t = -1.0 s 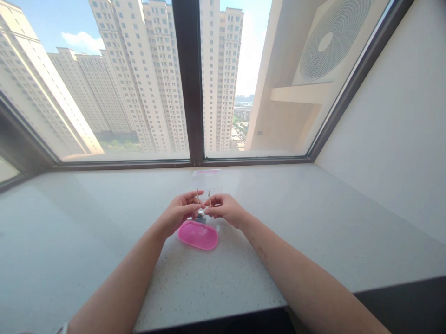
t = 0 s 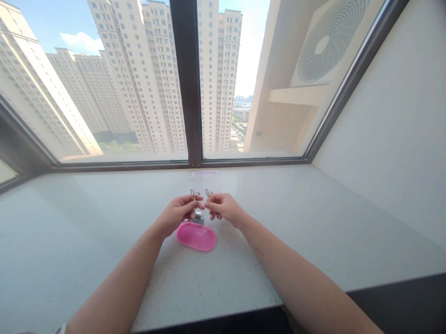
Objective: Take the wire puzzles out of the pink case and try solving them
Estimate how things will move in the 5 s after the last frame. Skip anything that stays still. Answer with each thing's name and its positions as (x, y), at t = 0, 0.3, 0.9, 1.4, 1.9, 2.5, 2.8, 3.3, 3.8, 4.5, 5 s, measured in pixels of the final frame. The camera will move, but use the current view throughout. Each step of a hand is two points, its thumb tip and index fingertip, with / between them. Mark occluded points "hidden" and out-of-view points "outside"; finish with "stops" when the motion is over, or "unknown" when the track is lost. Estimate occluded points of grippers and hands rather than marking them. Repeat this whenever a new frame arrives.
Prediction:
left hand: (198, 202)/(202, 200) (198, 201)/(201, 202) (197, 200)/(201, 199) (195, 200)/(201, 197) (197, 202)/(202, 199) (199, 207)/(201, 197) (199, 205)/(200, 194) (200, 207)/(200, 197) (201, 205)/(197, 199) (200, 203)/(195, 185) (202, 206)/(198, 186)
right hand: (204, 205)/(208, 208) (206, 199)/(206, 207) (208, 196)/(205, 201) (207, 198)/(206, 202) (209, 199)/(208, 203) (208, 200)/(209, 201) (207, 204)/(208, 202) (206, 209)/(207, 203) (206, 205)/(208, 195) (208, 202)/(208, 182) (205, 207)/(206, 186)

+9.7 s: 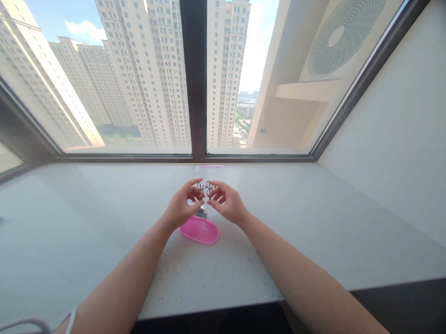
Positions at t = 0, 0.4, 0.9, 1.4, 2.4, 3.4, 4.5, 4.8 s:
left hand: (204, 201)/(204, 180) (205, 202)/(205, 181) (205, 202)/(206, 181) (207, 206)/(208, 183) (208, 206)/(206, 182) (209, 208)/(209, 187) stops

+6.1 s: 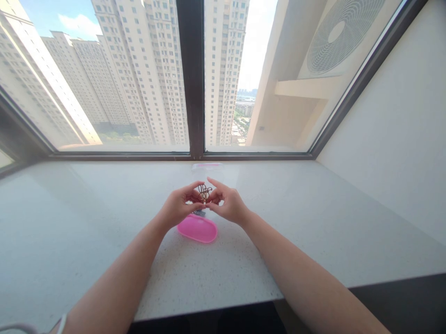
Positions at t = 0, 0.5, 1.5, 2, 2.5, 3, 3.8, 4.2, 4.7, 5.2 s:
right hand: (208, 206)/(207, 178) (207, 206)/(207, 184) (207, 206)/(203, 185) (207, 206)/(204, 186) (207, 207)/(204, 186) (207, 207)/(203, 187) (208, 205)/(203, 187) stops

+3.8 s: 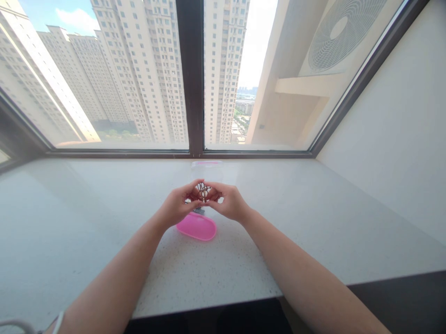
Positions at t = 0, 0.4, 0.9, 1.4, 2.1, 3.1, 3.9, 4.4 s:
bent metal wire puzzle piece: (201, 191) (202, 191) (201, 189) (201, 188) (188, 180) (190, 181) (192, 183) (190, 185)
bent metal wire puzzle piece: (206, 192) (206, 191) (206, 190) (206, 189) (219, 178) (218, 179) (216, 181) (215, 184)
left hand: (203, 202)/(205, 182) (203, 202)/(206, 182) (204, 201)/(205, 180) (204, 200)/(204, 179) (192, 190)/(190, 169) (194, 190)/(192, 170) (196, 192)/(193, 172) (196, 193)/(194, 175)
right hand: (207, 203)/(203, 185) (208, 204)/(204, 184) (208, 203)/(204, 184) (209, 202)/(205, 183) (218, 189)/(219, 174) (217, 190)/(217, 174) (214, 190)/(216, 175) (215, 193)/(212, 176)

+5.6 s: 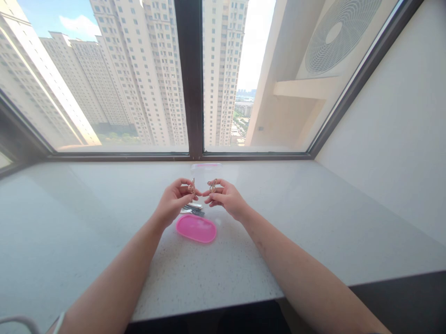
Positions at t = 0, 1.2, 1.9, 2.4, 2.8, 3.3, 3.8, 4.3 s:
left hand: (196, 196)/(194, 187) (198, 195)/(196, 190) (199, 198)/(196, 195) (199, 197)/(196, 195) (200, 197)/(197, 195) (202, 197)/(200, 181) (203, 199)/(201, 181) (204, 201)/(203, 183)
right hand: (210, 197)/(210, 186) (209, 193)/(208, 194) (210, 193)/(214, 195) (208, 194)/(212, 195) (206, 196)/(211, 195) (207, 194)/(209, 184) (208, 193)/(206, 183) (205, 205)/(206, 181)

